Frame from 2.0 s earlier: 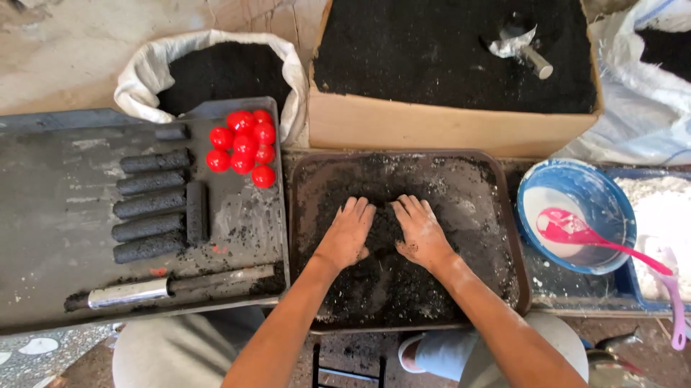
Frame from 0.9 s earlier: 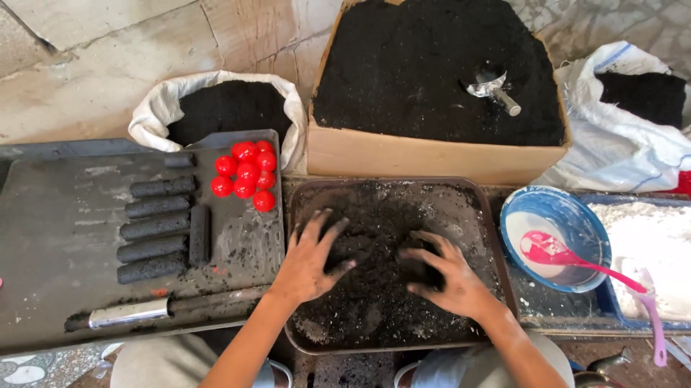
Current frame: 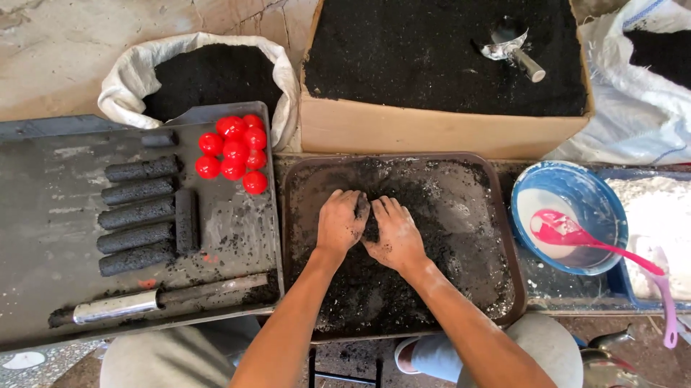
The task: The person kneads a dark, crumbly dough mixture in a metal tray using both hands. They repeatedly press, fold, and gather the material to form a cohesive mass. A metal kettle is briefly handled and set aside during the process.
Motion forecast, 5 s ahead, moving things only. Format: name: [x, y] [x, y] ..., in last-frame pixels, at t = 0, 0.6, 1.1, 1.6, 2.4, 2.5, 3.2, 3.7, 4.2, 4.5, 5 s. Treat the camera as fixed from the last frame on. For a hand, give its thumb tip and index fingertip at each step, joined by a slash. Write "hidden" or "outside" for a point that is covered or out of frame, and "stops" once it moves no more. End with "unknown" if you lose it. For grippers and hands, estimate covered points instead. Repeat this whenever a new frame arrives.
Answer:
dark crumbly dough: [369, 226] [372, 225] [386, 220] [384, 234] [383, 237] [384, 238] [381, 224] [371, 213] [376, 229] [390, 233] [393, 228]
left hand: [367, 197]/[360, 214] [369, 216]/[364, 205] [387, 226]/[376, 193] [364, 234]/[342, 203] [373, 236]/[345, 210] [374, 239]/[349, 211] [375, 211]/[363, 189] [361, 203]/[364, 176] [384, 216]/[383, 194] [365, 213]/[357, 184] [389, 204]/[387, 198]
right hand: [365, 238]/[373, 204] [371, 237]/[372, 197] [394, 220]/[403, 201] [402, 235]/[419, 203] [400, 230]/[413, 207] [397, 233]/[410, 211] [393, 202]/[390, 188] [379, 201]/[370, 186] [372, 223]/[373, 201] [418, 242]/[446, 219] [392, 239]/[430, 225]

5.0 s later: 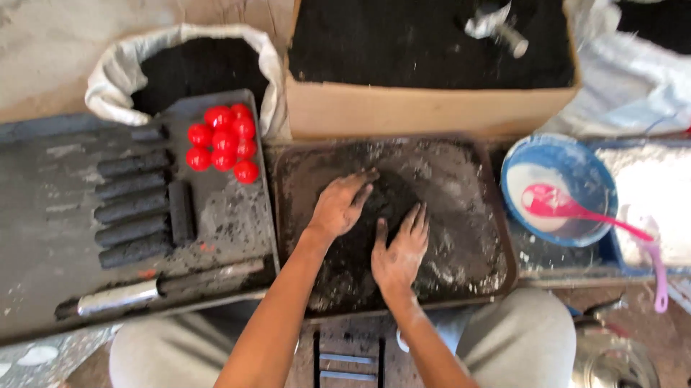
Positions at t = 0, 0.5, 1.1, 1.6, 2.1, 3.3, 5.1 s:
dark crumbly dough: [383, 210] [371, 214] [369, 217] [365, 210] [366, 211] [375, 222] [375, 222]
left hand: [376, 186]/[375, 180] [351, 230]/[330, 204] [362, 222]/[329, 202] [365, 210]/[360, 185] [365, 210]/[361, 189] [364, 215]/[358, 193] [347, 223]/[346, 203]
right hand: [381, 220]/[418, 205] [395, 193]/[406, 180] [379, 186]/[369, 181] [369, 219]/[371, 188] [369, 216]/[375, 184] [604, 276]/[622, 257] unknown

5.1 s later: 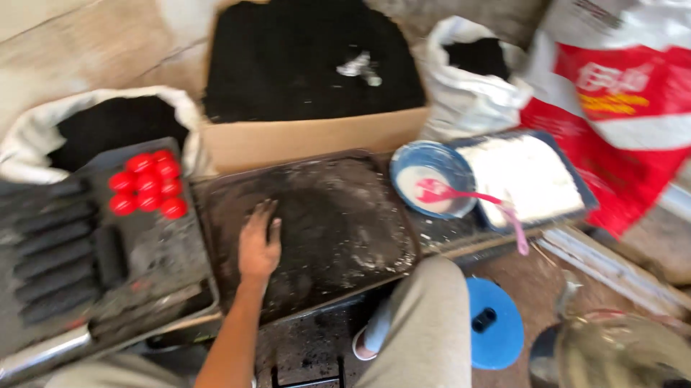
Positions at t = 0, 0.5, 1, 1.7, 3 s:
metal kettle with black handle: hidden hidden [450, 238] [386, 231] [381, 227]
left hand: [278, 218]/[276, 202] [257, 212]/[258, 198] [244, 212]/[244, 196] [236, 215]/[235, 198] [234, 216]/[232, 198]

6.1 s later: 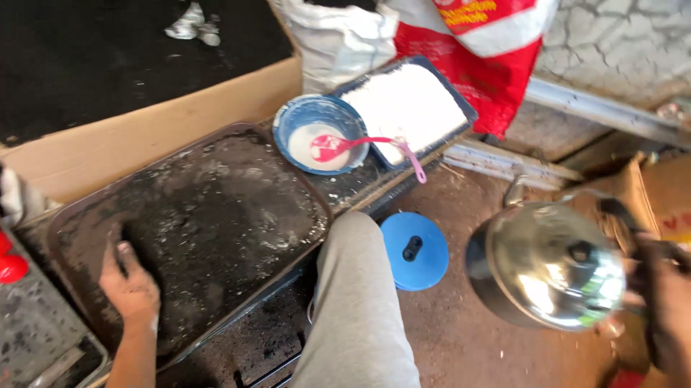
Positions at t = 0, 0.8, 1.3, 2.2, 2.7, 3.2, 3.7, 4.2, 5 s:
dark crumbly dough: [200, 248] [200, 248] [200, 248] [200, 248] [201, 235] [189, 230] [195, 231] stops
metal kettle with black handle: [548, 264] [442, 241] [446, 240] [436, 252] [285, 233] stops
left hand: [121, 243]/[116, 226] [128, 244]/[121, 237] [130, 243]/[121, 239] [144, 242]/[134, 225] [148, 242]/[129, 222] [170, 228]/[150, 215] [174, 228]/[160, 228] [167, 232]/[162, 229] [187, 276]/[128, 213]
right hand: [628, 239]/[620, 254] [477, 222]/[472, 241] [466, 229]/[462, 244] [419, 226]/[436, 222] [207, 271]/[197, 201] [172, 260]/[144, 209] [188, 245]/[171, 214] [200, 243]/[176, 210] [222, 256]/[173, 194]

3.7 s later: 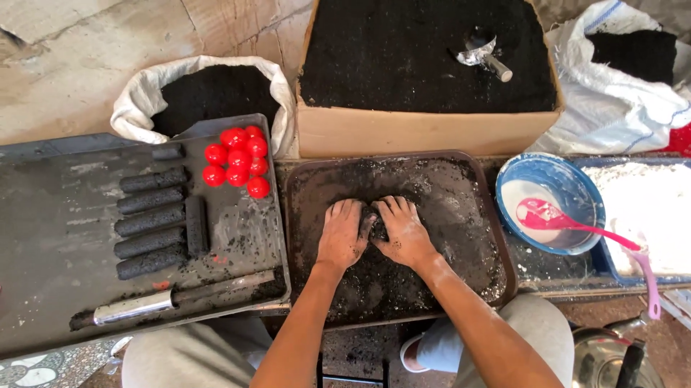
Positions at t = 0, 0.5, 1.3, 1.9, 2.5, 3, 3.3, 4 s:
dark crumbly dough: [371, 224] [371, 224] [380, 231] [376, 230] [373, 222] [363, 232] [359, 233] [354, 227]
left hand: [375, 220]/[362, 213] [367, 220]/[363, 214] [379, 272]/[361, 193] [362, 248]/[363, 207] [350, 244]/[361, 199] [352, 245]/[361, 189] [348, 243]/[355, 192] [357, 228]/[349, 191]
right hand: [376, 240]/[377, 206] [379, 241]/[376, 204] [405, 269]/[397, 195] [392, 261]/[389, 212] [403, 244]/[387, 203] [367, 263]/[360, 210] [361, 241]/[360, 219] [383, 250]/[360, 213]

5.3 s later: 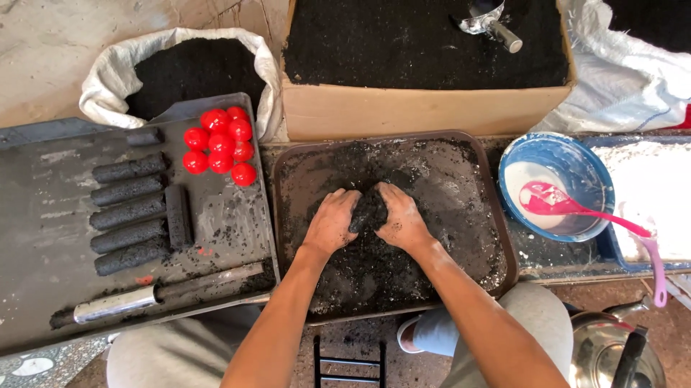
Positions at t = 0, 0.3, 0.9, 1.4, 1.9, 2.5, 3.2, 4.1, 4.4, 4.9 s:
dark crumbly dough: [368, 212] [372, 203] [367, 214] [375, 223] [364, 227] [365, 207] [365, 192] [369, 220] [366, 210] [368, 206]
left hand: [355, 232]/[359, 198] [356, 230]/[354, 192] [360, 240]/[351, 186] [341, 271]/[346, 188] [355, 244]/[353, 197] [354, 231]/[355, 200] [348, 187]/[350, 154] [361, 234]/[359, 203] [360, 204]/[357, 196] [359, 207]/[355, 182]
right hand: [370, 216]/[371, 189] [376, 214]/[383, 176] [374, 238]/[373, 194] [390, 269]/[394, 189] [385, 251]/[373, 206] [381, 224]/[378, 185] [380, 185]/[379, 147] [384, 250]/[375, 205] [379, 231]/[374, 203] [379, 219]/[378, 198]

